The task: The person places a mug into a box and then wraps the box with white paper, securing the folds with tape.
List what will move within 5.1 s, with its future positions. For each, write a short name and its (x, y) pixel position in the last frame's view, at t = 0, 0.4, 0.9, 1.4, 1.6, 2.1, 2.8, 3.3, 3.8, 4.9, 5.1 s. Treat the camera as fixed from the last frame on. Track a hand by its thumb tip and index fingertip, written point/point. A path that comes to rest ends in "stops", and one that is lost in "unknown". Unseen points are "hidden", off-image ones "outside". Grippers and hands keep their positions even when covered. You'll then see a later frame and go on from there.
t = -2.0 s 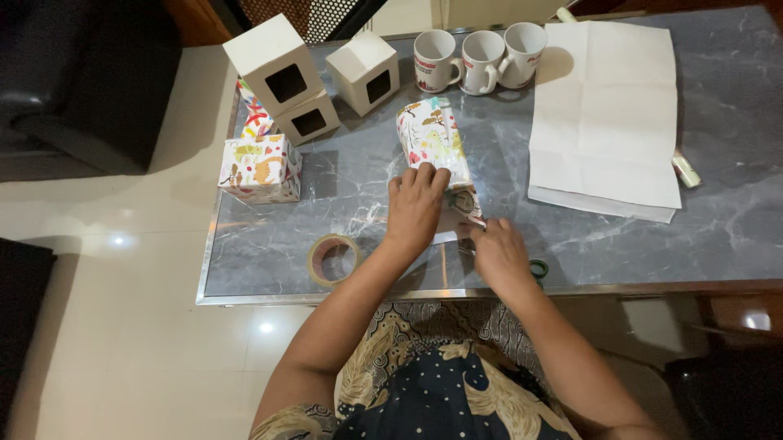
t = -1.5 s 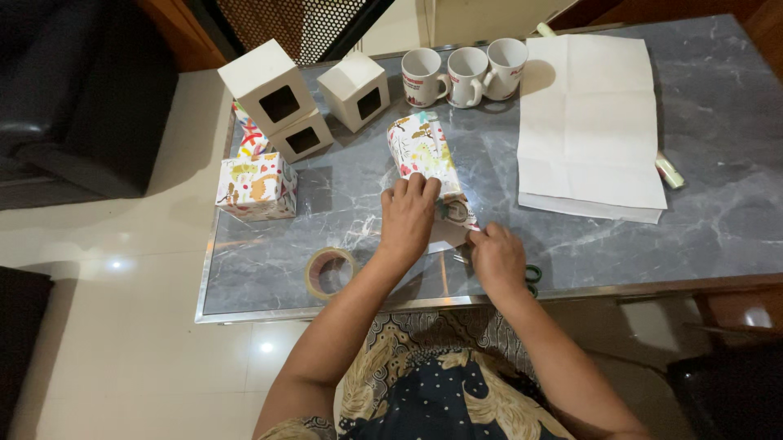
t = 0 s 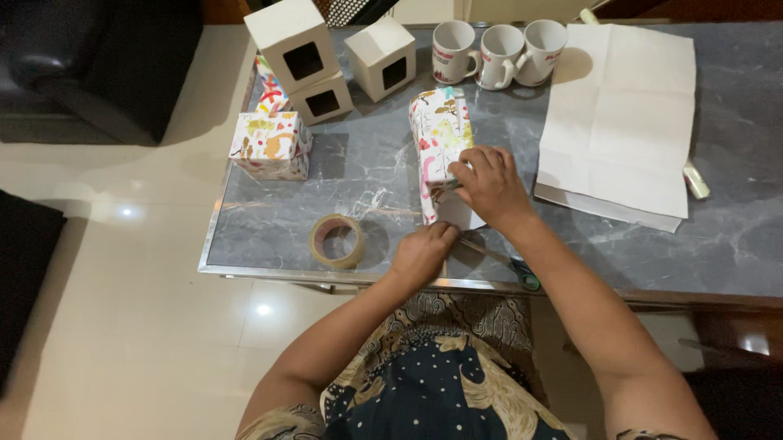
left hand: (442, 246)/(450, 234) (409, 239)/(421, 223) (410, 225)/(381, 191) (404, 206)/(403, 206) (417, 206)/(403, 200) (422, 223)/(424, 219) (431, 213)/(446, 222) (433, 221)/(444, 221) (433, 215)/(432, 211) (440, 191)/(438, 174) (435, 189)/(440, 174)
right hand: (458, 196)/(451, 169) (442, 196)/(440, 170) (439, 194)/(439, 169) (434, 195)/(439, 167) (432, 195)/(438, 168) (434, 199)/(445, 170) (436, 201)/(445, 170) (443, 208)/(442, 170) (439, 207)/(445, 174) (467, 190)/(471, 162) (470, 197)/(484, 187)

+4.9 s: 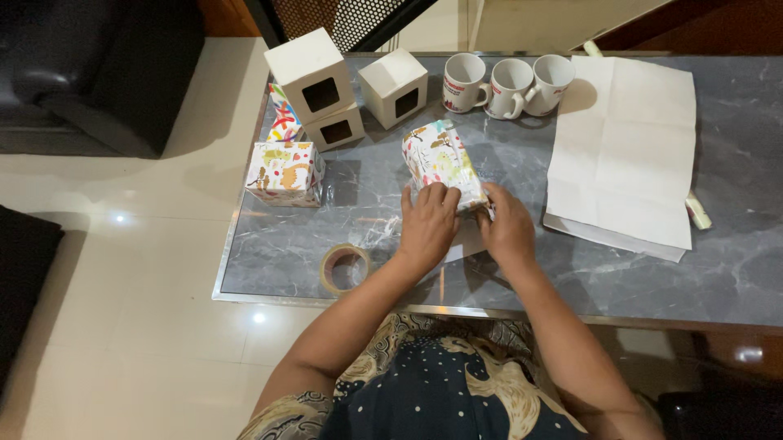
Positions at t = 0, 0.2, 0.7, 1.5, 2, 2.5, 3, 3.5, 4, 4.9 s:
left hand: (455, 215)/(453, 199) (450, 213)/(455, 198) (462, 224)/(466, 221) (462, 232)/(464, 222) (459, 237)/(466, 217) (459, 235)/(464, 217) (457, 236)/(464, 217) (459, 236)/(462, 217) (461, 234)/(463, 214) (455, 229)/(456, 211)
right hand: (480, 213)/(484, 187) (482, 219)/(495, 209) (491, 237)/(515, 219) (506, 260)/(489, 237) (497, 242)/(495, 239) (485, 242)/(485, 239) (486, 229)/(486, 225) (481, 224)/(483, 225) (476, 217)/(483, 221) (471, 217)/(476, 217)

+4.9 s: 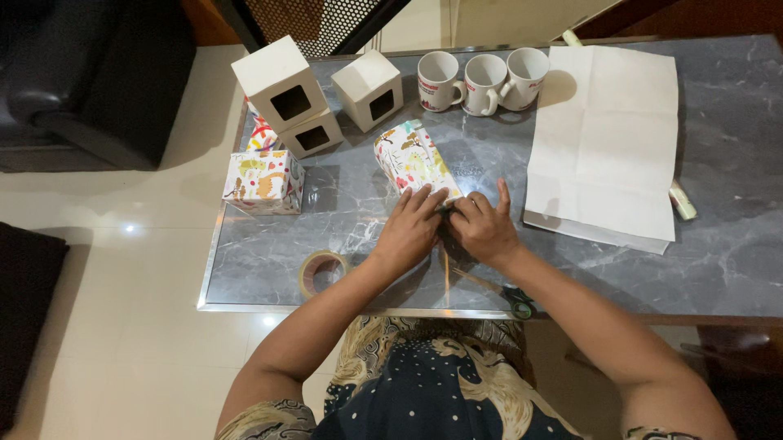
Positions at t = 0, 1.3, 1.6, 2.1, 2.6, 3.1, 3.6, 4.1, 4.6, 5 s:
left hand: (436, 232)/(437, 214) (440, 222)/(454, 190) (441, 215)/(457, 183) (441, 215)/(459, 181) (438, 214)/(459, 184) (439, 218)/(457, 183) (437, 216)/(457, 182) stops
right hand: (452, 219)/(457, 219) (450, 214)/(454, 203) (453, 214)/(458, 198) (541, 277)/(542, 272) (505, 312)/(509, 292) (504, 293)/(507, 288) (502, 278)/(509, 276) (516, 265)/(522, 262) (485, 242)/(495, 237) (470, 255)/(478, 245)

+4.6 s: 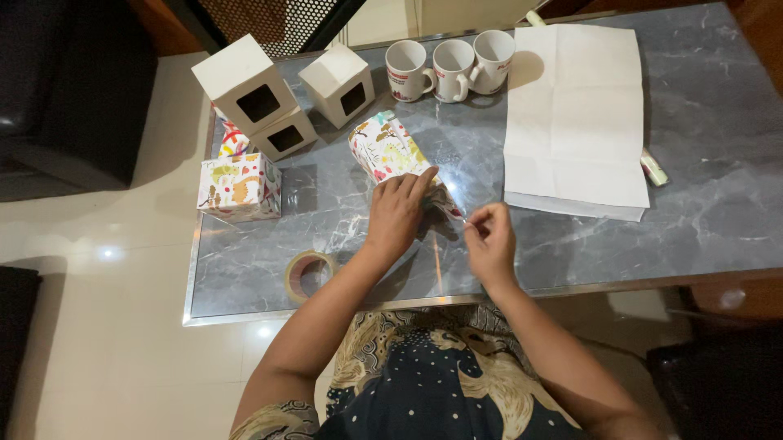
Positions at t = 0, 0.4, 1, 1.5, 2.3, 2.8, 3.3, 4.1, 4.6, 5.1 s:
left hand: (416, 203)/(432, 167) (414, 203)/(431, 165) (418, 190)/(441, 153) (429, 189)/(449, 153) (425, 198)/(448, 151) (422, 197)/(446, 151) (421, 195)/(447, 151) (422, 197)/(446, 151) (419, 195)/(446, 151) (424, 208)/(437, 153)
right hand: (469, 226)/(478, 220) (456, 240)/(462, 230) (452, 236)/(459, 227) (441, 220)/(455, 213) (435, 208)/(436, 201) (446, 225)/(448, 219) (440, 224)/(447, 221) (435, 215)/(447, 208) (450, 237)/(460, 228) (473, 160)/(463, 162)

